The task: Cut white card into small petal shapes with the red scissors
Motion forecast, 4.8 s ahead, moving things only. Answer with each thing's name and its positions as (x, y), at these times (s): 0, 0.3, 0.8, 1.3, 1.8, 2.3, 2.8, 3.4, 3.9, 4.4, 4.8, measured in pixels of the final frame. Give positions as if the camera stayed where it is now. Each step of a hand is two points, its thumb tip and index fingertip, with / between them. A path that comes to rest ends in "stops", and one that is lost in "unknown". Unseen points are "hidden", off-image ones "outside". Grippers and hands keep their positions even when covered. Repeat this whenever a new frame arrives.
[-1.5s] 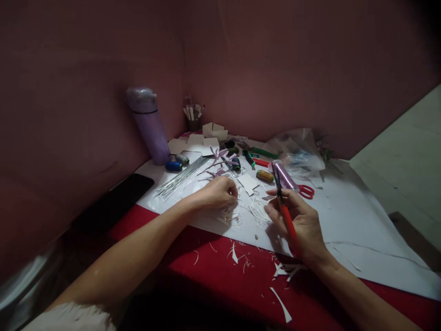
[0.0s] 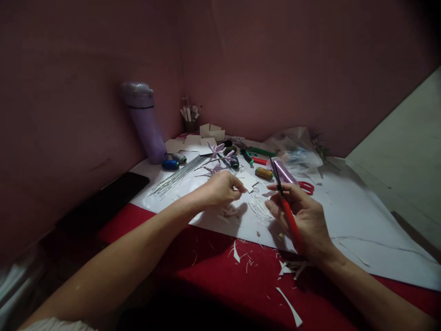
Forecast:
red-handled scissors: (285, 206) (285, 207) (285, 207) (283, 207) (290, 198) (292, 198) (301, 193) (300, 192) (304, 190) (312, 189) (310, 190)
white card rectangle: (248, 181) (248, 181) (248, 181) (248, 181) (248, 181) (248, 181) (248, 181) (248, 181) (262, 185) (272, 159) (283, 179)
small white card petal: hidden hidden (237, 195) (245, 203) (262, 203) (264, 198) hidden hidden hidden hidden hidden
left hand: (233, 197)/(243, 198) (227, 205)/(232, 209) (249, 181)/(252, 194) (250, 203)/(260, 190) (258, 207)/(275, 181) (261, 193)/(258, 201) (251, 182)/(249, 189) (241, 177)/(247, 177) (251, 191)/(252, 192) (256, 161)/(257, 162) (267, 190)/(273, 183)
right hand: (267, 202)/(268, 189) (267, 202)/(268, 189) (267, 202)/(269, 189) (264, 206)/(267, 190) (267, 199)/(272, 188) (269, 198)/(274, 186) (275, 193)/(282, 183) (279, 189)/(288, 178) (285, 186)/(292, 178) (289, 185)/(298, 175) (287, 186)/(296, 175)

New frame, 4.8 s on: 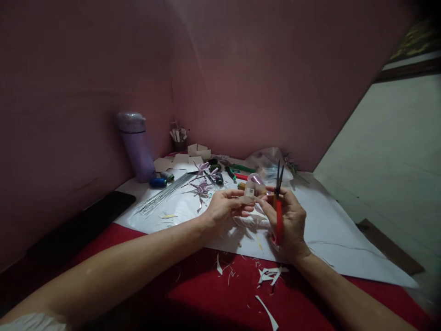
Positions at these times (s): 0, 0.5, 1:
red-handled scissors: (278, 201) (288, 201) (277, 204)
white card rectangle: (251, 192) (249, 192) (246, 210)
right hand: (261, 199)/(267, 189) (267, 197)/(275, 186) (257, 201)/(265, 190)

